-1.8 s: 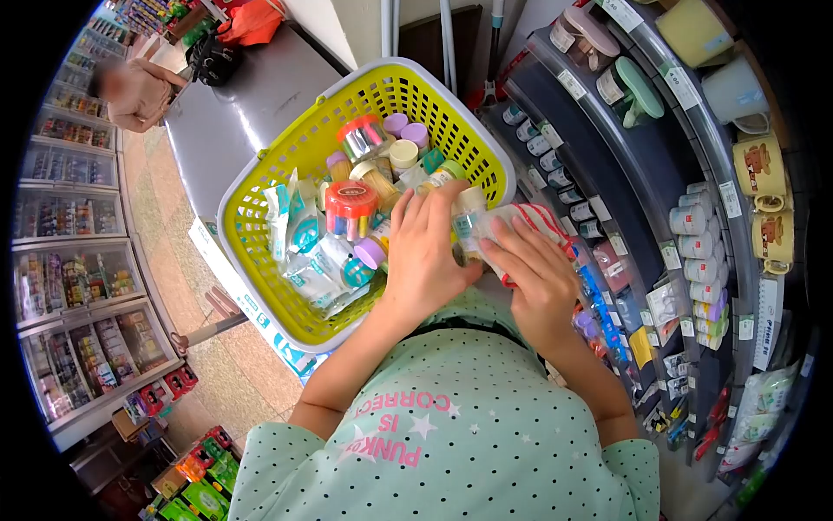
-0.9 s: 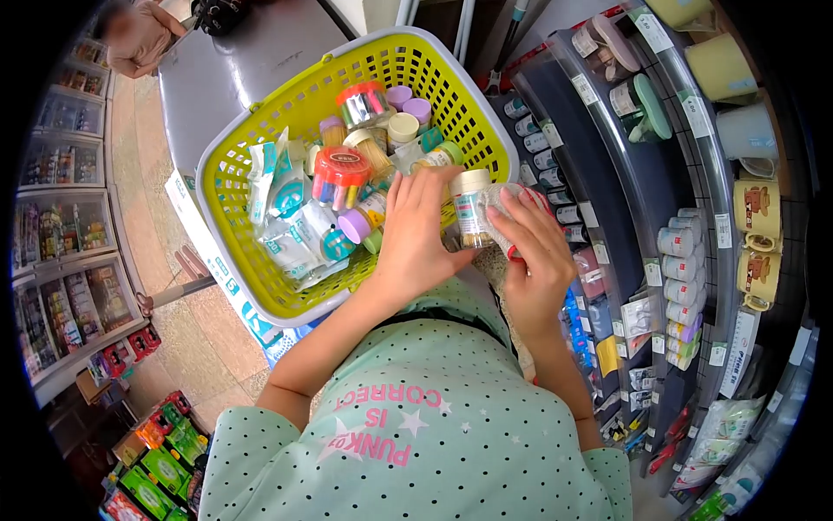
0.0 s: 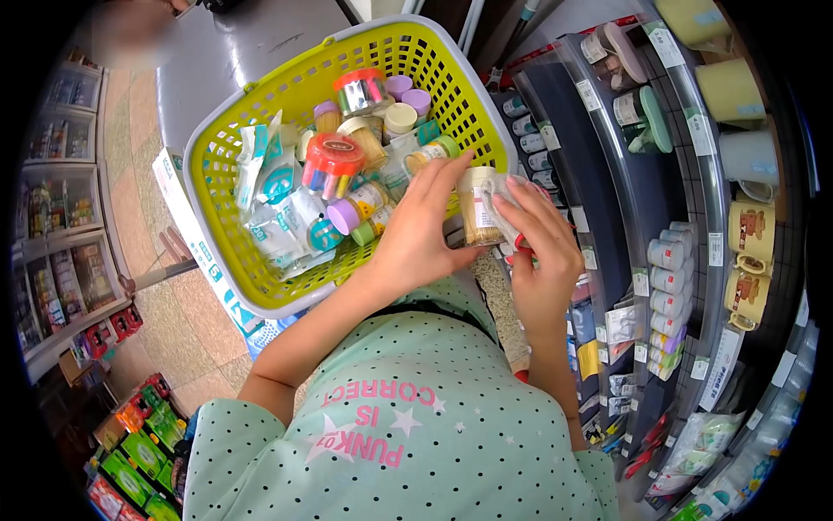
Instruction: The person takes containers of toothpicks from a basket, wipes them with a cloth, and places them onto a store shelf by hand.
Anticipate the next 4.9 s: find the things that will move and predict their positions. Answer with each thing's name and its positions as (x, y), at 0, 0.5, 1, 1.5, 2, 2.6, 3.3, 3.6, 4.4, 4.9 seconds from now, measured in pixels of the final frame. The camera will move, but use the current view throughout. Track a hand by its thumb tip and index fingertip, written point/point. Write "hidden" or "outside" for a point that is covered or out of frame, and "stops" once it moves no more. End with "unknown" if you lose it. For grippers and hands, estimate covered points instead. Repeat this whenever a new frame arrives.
cream-lidded toothpick container: (480, 206) (487, 211) (484, 211) (481, 209) (484, 209) (478, 203) (439, 180) (522, 175) (771, 337) (788, 311)
gray cloth with red trim: (510, 216) (525, 255) (506, 209) (525, 222) (514, 213) (527, 233) (393, 174) (394, 165) (398, 140) (398, 140)
left hand: (473, 246)/(473, 159) (475, 250)/(479, 172) (476, 248)/(490, 148) (472, 248)/(477, 168) (472, 244)/(490, 151) (471, 239)/(479, 155) (438, 241)/(373, 125) (483, 230)/(577, 212) unknown
right hand: (520, 238)/(498, 197) (543, 281)/(517, 251) (518, 234)/(497, 197) (522, 259)/(494, 230) (532, 243)/(511, 207) (506, 267)/(485, 243) (444, 196)/(436, 129) (501, 247)/(584, 124) unknown

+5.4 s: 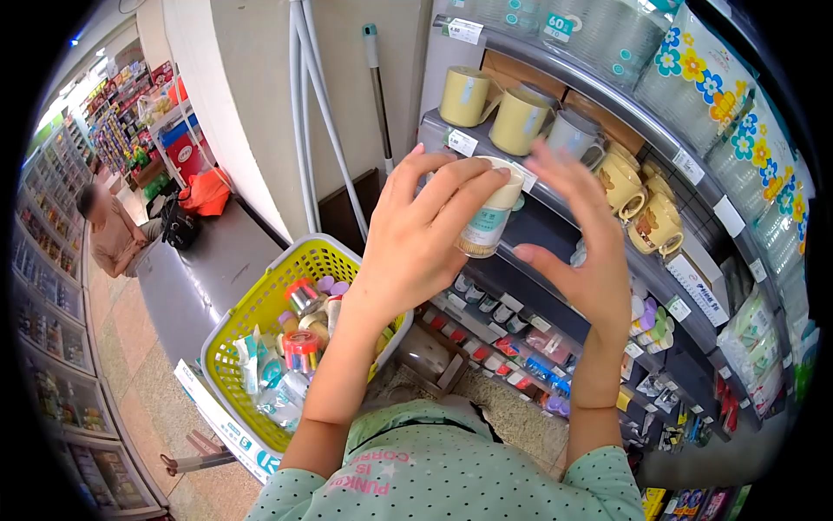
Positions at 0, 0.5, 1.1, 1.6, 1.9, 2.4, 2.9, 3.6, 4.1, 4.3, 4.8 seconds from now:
cream-lidded toothpick container: (489, 208) (508, 209) (526, 217) (561, 227) (622, 246) (684, 283) (705, 332) (677, 367) (672, 358) (672, 355) (682, 363)
left hand: (457, 238)/(501, 175) (482, 288)/(490, 124) (470, 250)/(473, 104) (526, 265)/(537, 132) (605, 282)/(604, 210) (662, 305)/(669, 267) (678, 350)/(690, 322) (641, 398)/(664, 365) (630, 409)/(652, 379) (630, 405)/(651, 376) (661, 383)/(667, 358)
right hand: (508, 264)/(535, 158) (501, 244)/(534, 163) (506, 250)/(556, 177) (538, 260)/(592, 192) (591, 275)/(647, 224) (682, 317)/(723, 264) (686, 348)/(705, 321) (664, 374)/(678, 361) (661, 364)/(674, 350) (661, 362)/(673, 347) (674, 368)/(681, 355)

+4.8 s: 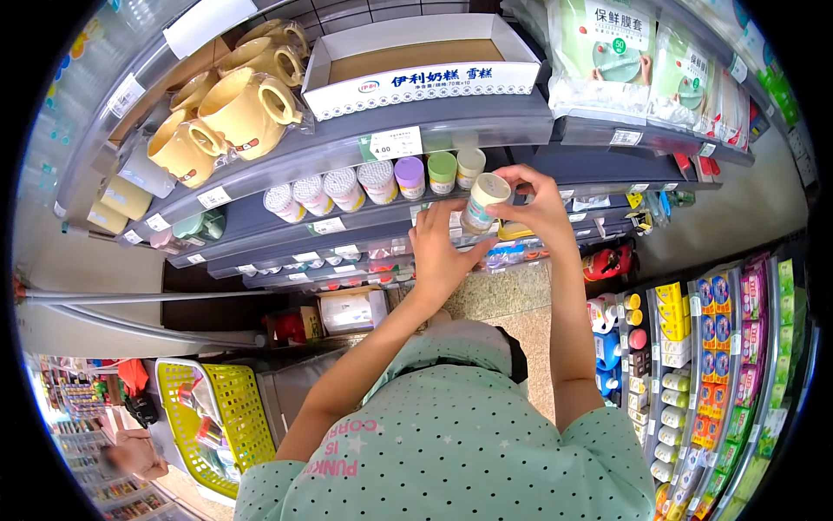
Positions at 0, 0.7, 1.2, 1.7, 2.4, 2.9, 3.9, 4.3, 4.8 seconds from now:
cream-lidded toothpick container: (484, 203) (490, 215) (488, 194) (497, 189) (510, 164) (498, 165) stops
left hand: (488, 241)/(463, 205) (489, 245)/(470, 220) (485, 247)/(466, 219) (480, 241)/(469, 210) (472, 231)/(470, 180) (466, 235)/(461, 181) (424, 260)/(425, 234) (288, 293)/(281, 291) (212, 360)/(208, 355)
right hand: (485, 213)/(492, 180) (491, 217)/(491, 188) (490, 203)/(490, 172) (498, 195)/(502, 168) (508, 176)/(517, 147) (498, 175)/(501, 144) (430, 224)/(435, 220) (268, 291)/(267, 283) (200, 361)/(190, 357)

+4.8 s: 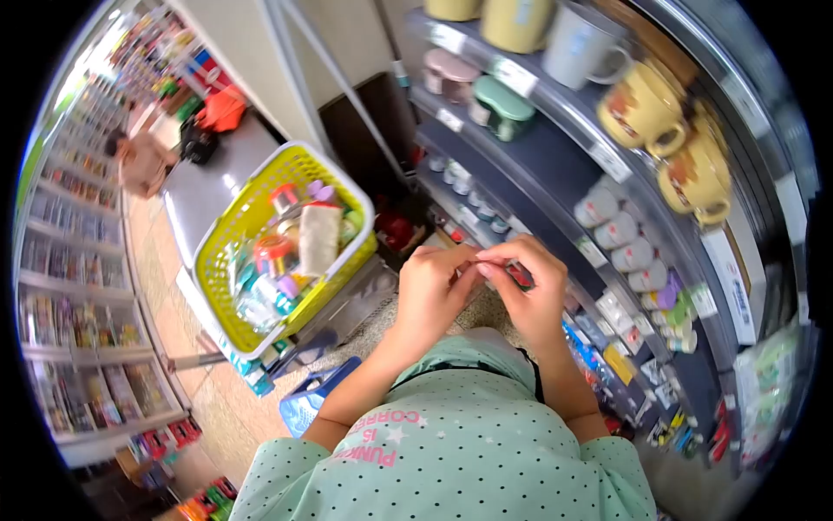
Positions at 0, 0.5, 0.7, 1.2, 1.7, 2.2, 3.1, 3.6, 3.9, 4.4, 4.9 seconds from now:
gray cloth with red trim: (318, 238) (318, 238) (318, 238) (315, 233) (301, 240) (314, 263) (381, 256) (389, 256) (397, 256) (393, 244) (385, 231)
green-lidded toothpick container: (350, 224) (350, 224) (350, 224) (350, 224) (350, 224) (350, 224) (350, 224) (355, 221) (357, 219) (314, 227) (322, 243)
left hand: (478, 269)/(480, 261) (304, 265)/(290, 253) (311, 269)/(290, 257) (306, 259)/(290, 243) (285, 253)/(261, 236) (290, 285)/(280, 247) (314, 266)/(304, 245) (354, 227)/(352, 219) (356, 230)/(350, 217) (325, 242)/(310, 213) (333, 260)/(315, 227)
right hand: (483, 265)/(485, 254) (339, 263)/(332, 252) (319, 257)/(311, 245) (309, 252)/(300, 231) (296, 263)/(307, 212) (312, 278)/(302, 243) (368, 267)/(360, 236) (370, 268)/(376, 243) (377, 268)/(383, 243) (373, 256)/(379, 232) (369, 244)/(359, 214)

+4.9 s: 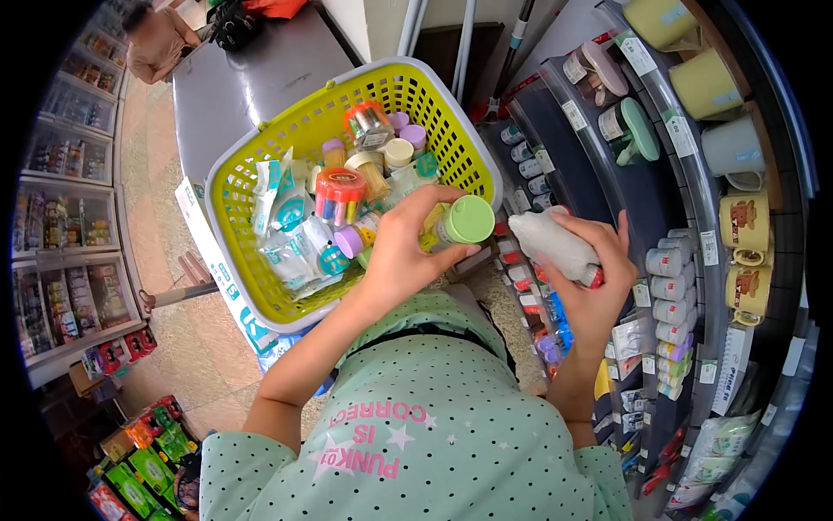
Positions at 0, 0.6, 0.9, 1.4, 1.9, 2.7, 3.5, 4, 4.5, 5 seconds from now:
gray cloth with red trim: (556, 245) (500, 260) (483, 262) (484, 236) (495, 263) (502, 225) (497, 239) (546, 255) (562, 241) (484, 238)
green-lidded toothpick container: (461, 223) (456, 232) (452, 233) (447, 237) (452, 234) (451, 235) (448, 231) (427, 207) (365, 179) (400, 197)
left hand: (470, 249)/(460, 200) (460, 254)/(458, 210) (454, 254)/(459, 212) (460, 256)/(456, 214) (462, 254)/(453, 212) (460, 255)/(452, 213) (457, 256)/(443, 209) (442, 236)/(415, 194) (389, 202)/(357, 164) (422, 226)/(397, 190)
right hand: (542, 256)/(559, 225) (504, 275)/(485, 247) (492, 272)/(468, 250) (490, 240)/(473, 212) (501, 274)/(489, 242) (503, 235)/(498, 205) (487, 250)/(482, 216) (525, 255)/(547, 223) (541, 236)/(567, 210) (466, 248)/(475, 211)

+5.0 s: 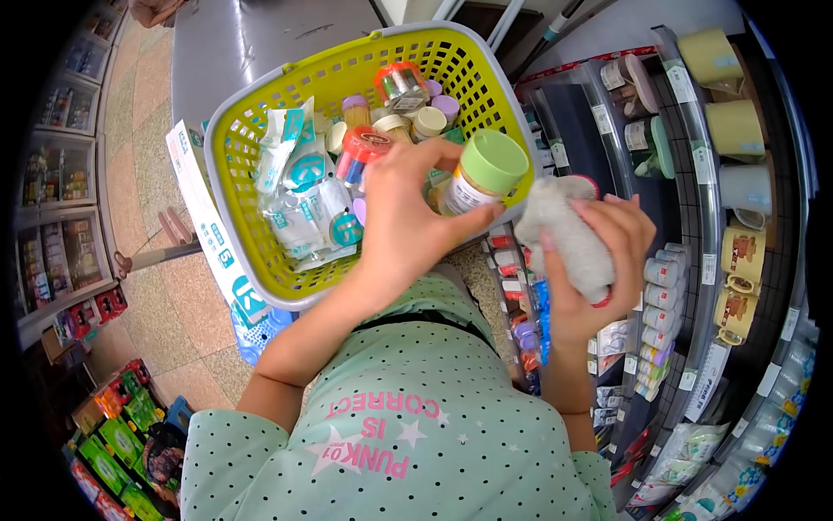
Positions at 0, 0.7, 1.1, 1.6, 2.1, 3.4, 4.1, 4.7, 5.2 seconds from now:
gray cloth with red trim: (568, 236) (576, 251) (596, 254) (645, 266) (586, 283) (604, 298) (616, 280) (558, 242) (574, 254)
green-lidded toothpick container: (483, 176) (513, 212) (532, 225) (530, 239) (549, 237) (532, 240) (556, 228) (513, 210) (532, 226)
left hand: (487, 209)/(465, 165) (512, 256)/(504, 207) (534, 272)/(530, 216) (497, 251)/(530, 209) (506, 264)/(538, 228) (529, 261)/(532, 203) (565, 269)/(554, 187) (491, 247)/(525, 171) (515, 260)/(546, 183)
right hand: (541, 242)/(569, 208) (543, 255)/(570, 225) (567, 255)/(593, 226) (618, 285)/(643, 247) (576, 297)/(585, 265) (590, 314)/(601, 289) (577, 296)/(604, 265) (535, 244)/(556, 221) (552, 268)/(566, 240)

